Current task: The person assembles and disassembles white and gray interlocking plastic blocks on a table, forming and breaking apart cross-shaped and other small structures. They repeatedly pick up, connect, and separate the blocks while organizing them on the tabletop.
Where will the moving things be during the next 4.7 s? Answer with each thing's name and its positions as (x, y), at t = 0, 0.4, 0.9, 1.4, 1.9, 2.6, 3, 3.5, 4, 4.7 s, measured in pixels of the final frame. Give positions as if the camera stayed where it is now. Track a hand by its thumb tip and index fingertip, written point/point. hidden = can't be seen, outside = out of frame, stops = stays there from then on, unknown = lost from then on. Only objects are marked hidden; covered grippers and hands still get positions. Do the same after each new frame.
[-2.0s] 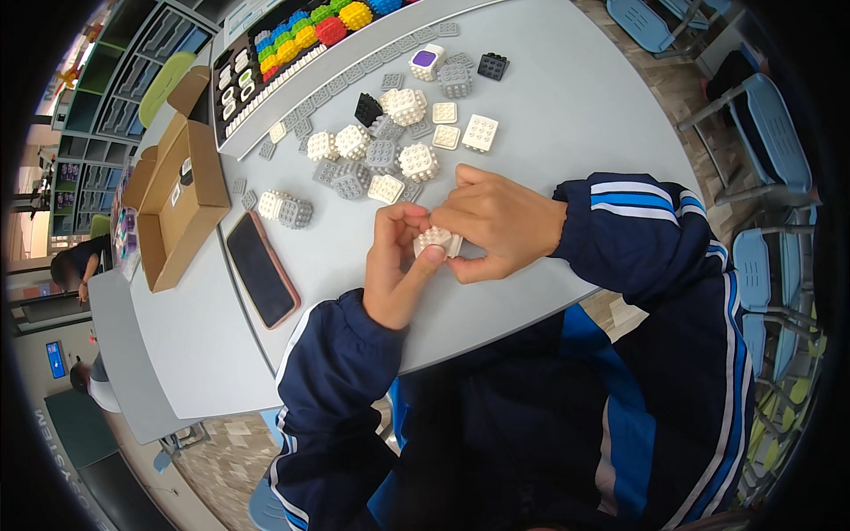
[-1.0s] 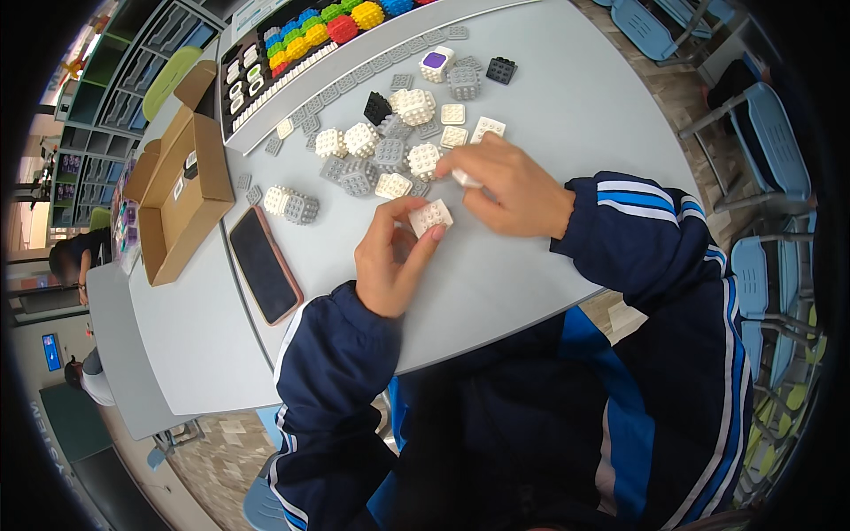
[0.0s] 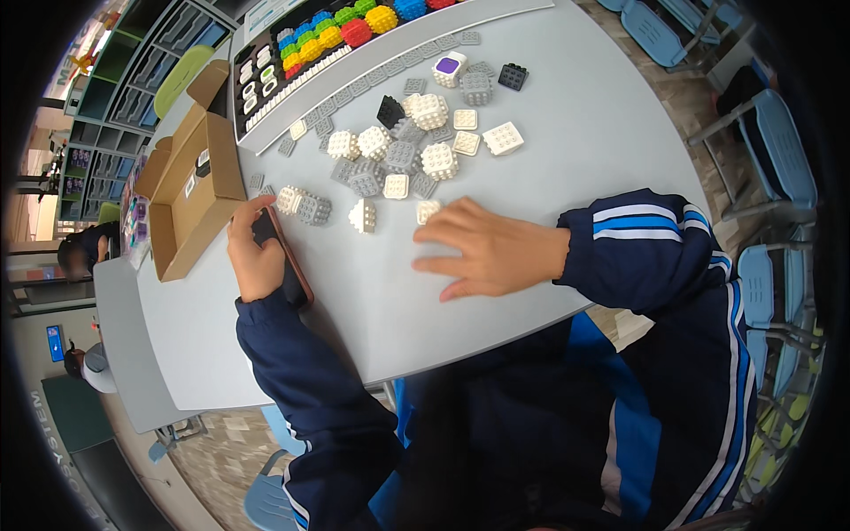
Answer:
gray studded cube: (313, 208) (317, 215) (307, 217) (410, 239) (435, 232) (445, 251) (445, 256) (448, 201) (418, 174) (426, 184)
white studded cube: (290, 200) (312, 216) (348, 240) (390, 267) (411, 266) (405, 268) (404, 268) (405, 253) (392, 234) (403, 243)
white square plate: (428, 211) (428, 189) (428, 189) (438, 159) stops
white stacked plates: hidden hidden hidden hidden hidden (428, 258) (429, 259) (426, 245) (410, 221) (417, 242)
thick white square plate: (396, 186) (396, 186) (396, 186) (401, 164) stops
left hand: (274, 233)/(271, 199) (306, 241)/(304, 199) (328, 221)/(291, 195) (427, 260)/(396, 237) (438, 260)/(416, 238) (451, 285)/(429, 250) (448, 284)/(428, 250) (439, 258)/(425, 238) (404, 222)/(409, 212) (384, 215)/(409, 211)
right hand: (451, 295)/(426, 269) (436, 307)/(407, 286) (376, 293)/(349, 247) (407, 203)/(394, 199) (412, 251)/(425, 231) (424, 240)/(444, 245) (423, 239)/(441, 247) (423, 211)/(433, 202) (426, 205)/(410, 196) (426, 259)/(402, 232)

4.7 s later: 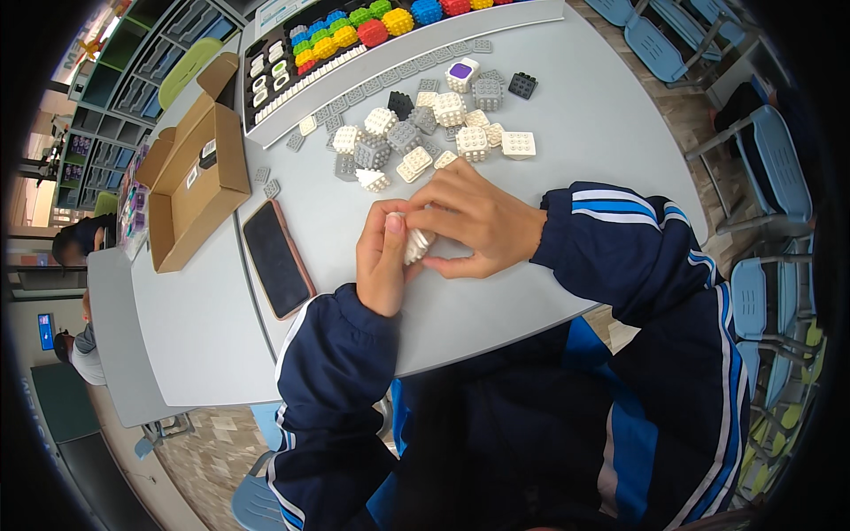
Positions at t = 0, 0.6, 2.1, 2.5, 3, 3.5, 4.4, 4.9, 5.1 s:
white studded cube: (412, 240) (413, 262) (418, 257) (416, 254) (416, 261) (424, 269) (426, 282) (428, 286) (412, 291)
white stacked plates: (425, 240) (431, 259) (435, 257) (433, 256) (432, 261) (436, 271) (439, 283) (442, 286) (449, 301)
left hand: (393, 212)/(416, 210) (397, 261)/(407, 221) (395, 236)/(419, 231) (402, 236)/(421, 223) (409, 242)/(427, 227) (411, 240)/(444, 241) (413, 254)/(448, 246) (411, 260)/(447, 251) (383, 255)/(434, 267)
right hand: (432, 258)/(411, 229) (425, 298)/(435, 240) (415, 299)/(449, 273) (415, 301)/(447, 270) (416, 310)/(440, 273) (416, 313)/(441, 278) (431, 330)/(400, 269) (432, 329)/(417, 287) (438, 342)/(465, 304)

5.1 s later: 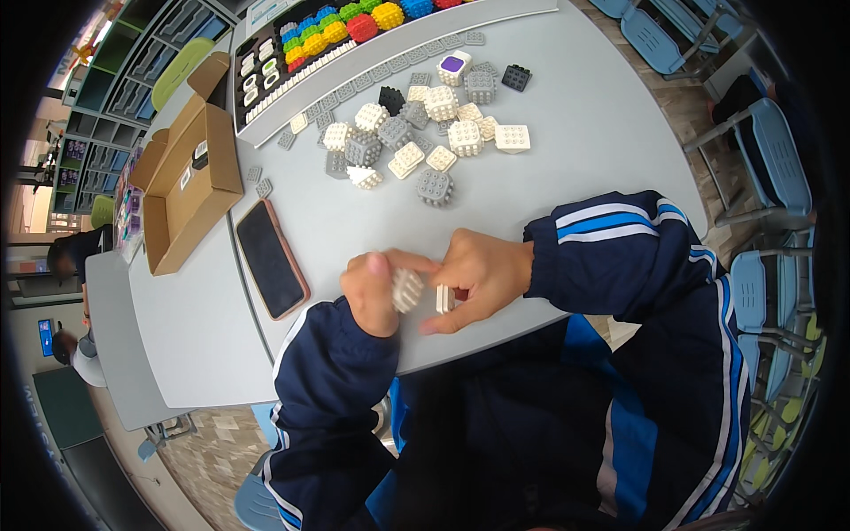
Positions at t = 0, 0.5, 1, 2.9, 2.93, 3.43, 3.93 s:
white studded cube: (406, 289) (413, 286) (417, 282) (325, 196) (325, 195) (318, 188) (318, 189)
thick white square plate: (405, 159) (405, 159) (405, 159) (405, 159) (408, 163) (398, 150) (386, 135)
flat white studded block: (511, 137) (511, 137) (511, 137) (530, 129) (524, 129) (527, 113) (519, 92)
white studded cube: (465, 138) (465, 138) (465, 138) hidden hidden hidden (500, 90)
left hand: (376, 253)/(428, 264) (382, 251)/(431, 266) (390, 248)/(434, 262) (429, 226)/(385, 161) (437, 231)/(398, 162) (416, 170)/(396, 131) (395, 157)/(387, 128)
right hand: (433, 341)/(460, 301) (431, 338)/(465, 297) (429, 334)/(465, 295) (449, 168)/(445, 138) (445, 180)/(439, 148) (420, 157)/(408, 124) (422, 130)/(397, 122)

